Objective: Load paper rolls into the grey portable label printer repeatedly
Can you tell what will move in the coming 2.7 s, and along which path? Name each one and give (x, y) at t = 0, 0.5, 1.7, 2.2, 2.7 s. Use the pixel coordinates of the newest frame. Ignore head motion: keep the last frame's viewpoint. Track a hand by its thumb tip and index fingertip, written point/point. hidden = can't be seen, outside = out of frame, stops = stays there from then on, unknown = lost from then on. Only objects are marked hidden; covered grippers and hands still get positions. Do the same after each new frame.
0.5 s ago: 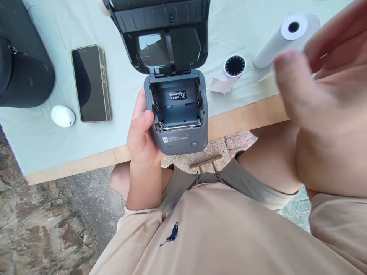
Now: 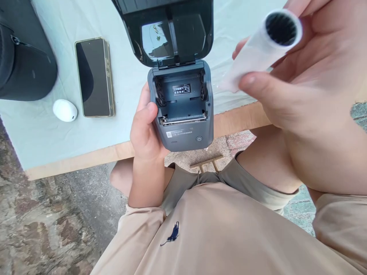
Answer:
grey portable label printer: (181, 93) (186, 93) (185, 88) (186, 89) (188, 97)
thin white paper roll with ribbed black core: (264, 50) (225, 71) (184, 105) (190, 110) (195, 122)
left hand: (146, 96)/(165, 80) (151, 91)/(169, 75) (156, 93)/(172, 90) (183, 138)/(166, 75) (183, 137)/(168, 90)
right hand: (238, 77)/(249, 18) (229, 82)/(194, 92) (183, 93)/(191, 113) (216, 65)/(203, 12) (202, 102)/(196, 82)

